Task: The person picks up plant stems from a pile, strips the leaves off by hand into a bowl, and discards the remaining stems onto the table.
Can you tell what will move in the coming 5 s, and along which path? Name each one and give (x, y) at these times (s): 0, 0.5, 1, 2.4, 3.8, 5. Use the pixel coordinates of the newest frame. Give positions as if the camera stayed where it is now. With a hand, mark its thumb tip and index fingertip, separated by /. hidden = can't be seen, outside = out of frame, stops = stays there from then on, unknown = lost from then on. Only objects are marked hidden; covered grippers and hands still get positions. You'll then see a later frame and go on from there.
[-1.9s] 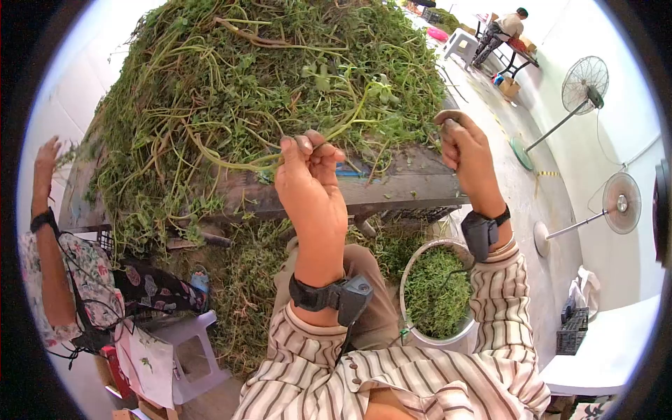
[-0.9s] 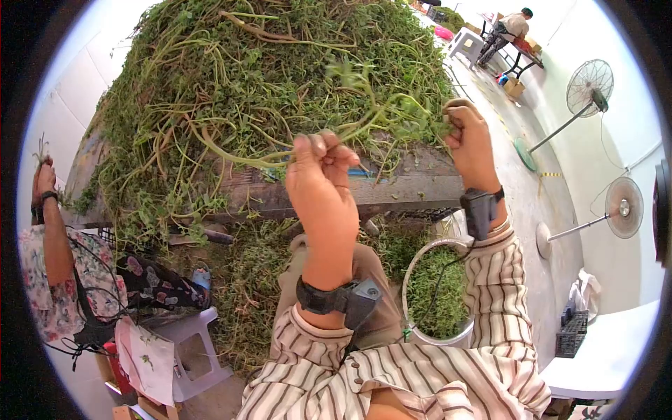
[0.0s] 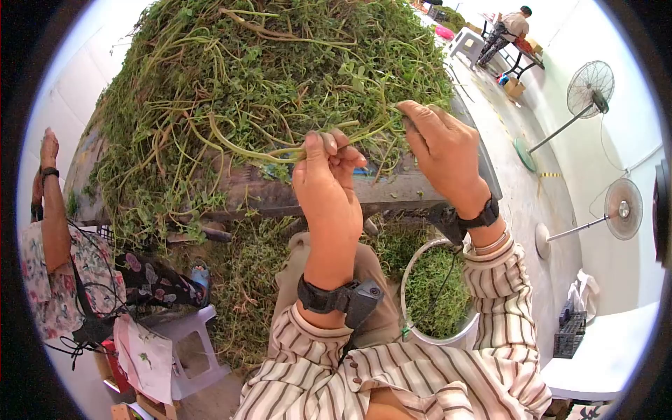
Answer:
long branching green stem: (313, 149) (306, 150) hidden (316, 151) (365, 149) (435, 171)
right hand: (413, 127)/(405, 104) (463, 95)/(452, 92) (411, 119)/(400, 104) (426, 107)/(418, 111) (505, 257)/(507, 250) (476, 191)/(471, 178)

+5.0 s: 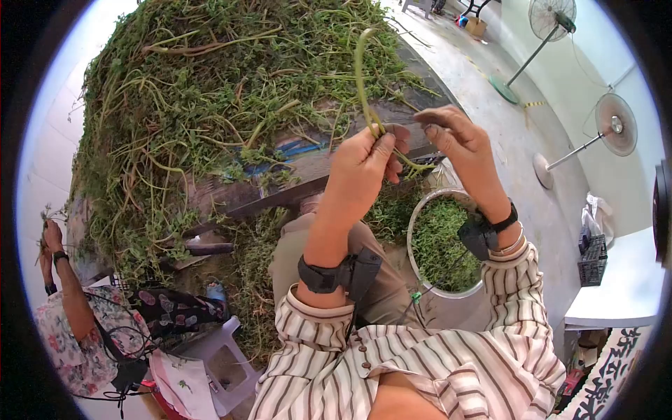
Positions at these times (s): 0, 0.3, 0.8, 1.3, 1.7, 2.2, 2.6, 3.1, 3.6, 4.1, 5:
long branching green stem: (374, 124) (405, 129) (409, 132) (462, 156) (459, 199) hidden hidden hidden hidden hidden hidden
slender pale green stem: hidden hidden hidden (411, 107) (411, 107) (411, 107) (411, 107) (406, 103) (344, 63) (277, 106) (296, 102)
left hand: (389, 135)/(404, 139) (414, 153)/(422, 163) (404, 155)/(404, 165) (436, 187)/(430, 190) (372, 127)/(371, 112) (230, 133)/(224, 114) (235, 135)/(231, 116) (238, 134)/(232, 115) (319, 122)/(328, 111) (304, 115)/(320, 110) (326, 119)/(340, 125)
right hand: (428, 132)/(419, 120) (417, 136)/(409, 120) (493, 103)/(490, 93) (456, 167)/(445, 162) (458, 211)/(453, 209) (465, 175)/(461, 176) (472, 139)/(465, 145) (423, 109)/(426, 102) (385, 96)/(378, 101) (338, 124)/(331, 115) (368, 90)/(361, 81)

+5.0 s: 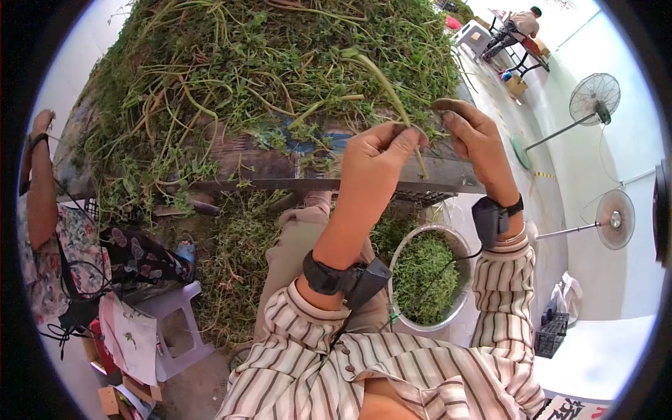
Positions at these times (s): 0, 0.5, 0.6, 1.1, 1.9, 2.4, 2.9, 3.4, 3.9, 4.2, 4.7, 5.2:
slender pale green stem: (397, 103) (475, 164) (455, 148) (480, 207) hidden hidden hidden hidden hidden hidden hidden hidden
thick forked green stem: (323, 103) (323, 103) (323, 103) (323, 103) (323, 103) (333, 101) (386, 61) (417, 93) (448, 166) hidden hidden hidden
left hand: (413, 132)/(419, 142) (449, 194)/(442, 201) (446, 183)/(438, 191) (454, 211)/(448, 206) (293, 107)/(288, 89) (256, 111)/(257, 89) (276, 109)/(279, 88) (399, 121)/(398, 113) (429, 149)/(423, 164) (412, 139)/(403, 118) (427, 139)/(425, 127) (292, 114)/(322, 107)
right hand: (446, 120)/(440, 108) (489, 93)/(479, 101) (483, 115)/(475, 122) (499, 185)/(491, 189) (459, 212)/(454, 219) (370, 104)/(370, 91) (411, 92)/(422, 97) (444, 130)/(438, 135) (480, 198)/(477, 194) (481, 246)/(478, 245) (459, 227)/(454, 224) (353, 181)/(329, 157)

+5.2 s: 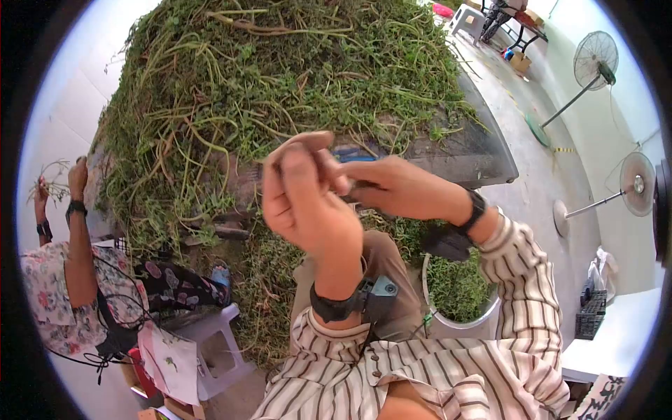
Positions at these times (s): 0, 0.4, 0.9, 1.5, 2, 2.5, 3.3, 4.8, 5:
short curved green stem: hidden hidden hidden hidden (369, 59) (311, 140) (291, 169) hidden (248, 186)
left hand: (280, 151)/(308, 137) (237, 157)/(265, 142) (252, 148)/(278, 139) (254, 148)/(278, 138) (297, 133)/(309, 120) (262, 153)/(281, 145) (239, 156)/(257, 151) unknown
right hand: (360, 196)/(333, 177) (359, 133)/(350, 128) (414, 128)/(407, 127) (364, 77)/(366, 73) (387, 61)/(386, 58) (341, 113)/(342, 112) (309, 92)/(316, 84) (240, 124)/(235, 119) (247, 128)/(238, 121)

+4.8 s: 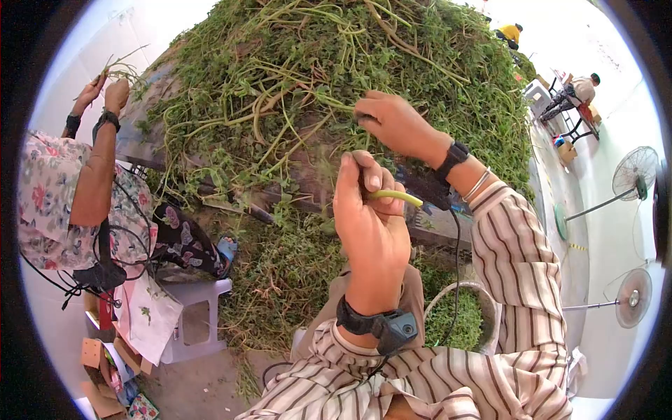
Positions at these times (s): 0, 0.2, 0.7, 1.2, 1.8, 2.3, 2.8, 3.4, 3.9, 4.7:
short curved green stem: hidden (397, 195) (404, 195) (417, 197) (464, 212) (483, 238) (450, 217) (444, 211) (443, 213) (461, 228)
long straight green stem: hidden hidden hidden (421, 39) (518, 142) (494, 201) (463, 185) (464, 191) (487, 203) (495, 220)
right hand: (363, 122)/(359, 115) (370, 130)/(362, 119) (422, 67)/(430, 52) (440, 75)/(444, 80) (515, 169)/(511, 185) (501, 217)/(507, 214) (526, 220)/(528, 210) (523, 241)/(519, 238) (528, 239)/(518, 237) (484, 225)/(470, 231)

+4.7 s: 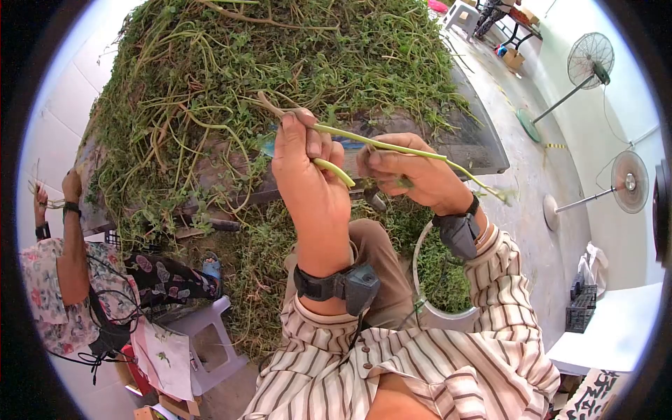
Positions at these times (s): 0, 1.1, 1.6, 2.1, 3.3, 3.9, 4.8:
short curved green stem: (334, 169) (359, 159) hidden hidden hidden hidden hidden
long straight green stem: (376, 144) (389, 152) (437, 154) (475, 211) hidden hidden hidden
long brownish stem: (258, 21) (258, 21) (258, 21) (258, 21) (258, 21) (253, 21) (271, 15)
left hand: (286, 116)/(306, 119) (325, 107)/(344, 106) (442, 150)/(438, 153) (449, 154)/(438, 128) (350, 118)/(339, 97) (311, 118)/(302, 98) (333, 117)/(328, 99)
right hand: (372, 155)/(363, 167) (482, 195)/(483, 169) (429, 200)/(424, 165) (461, 226)/(458, 223) (437, 167)/(424, 170) (314, 37)/(320, 24) (351, 56)/(358, 59)

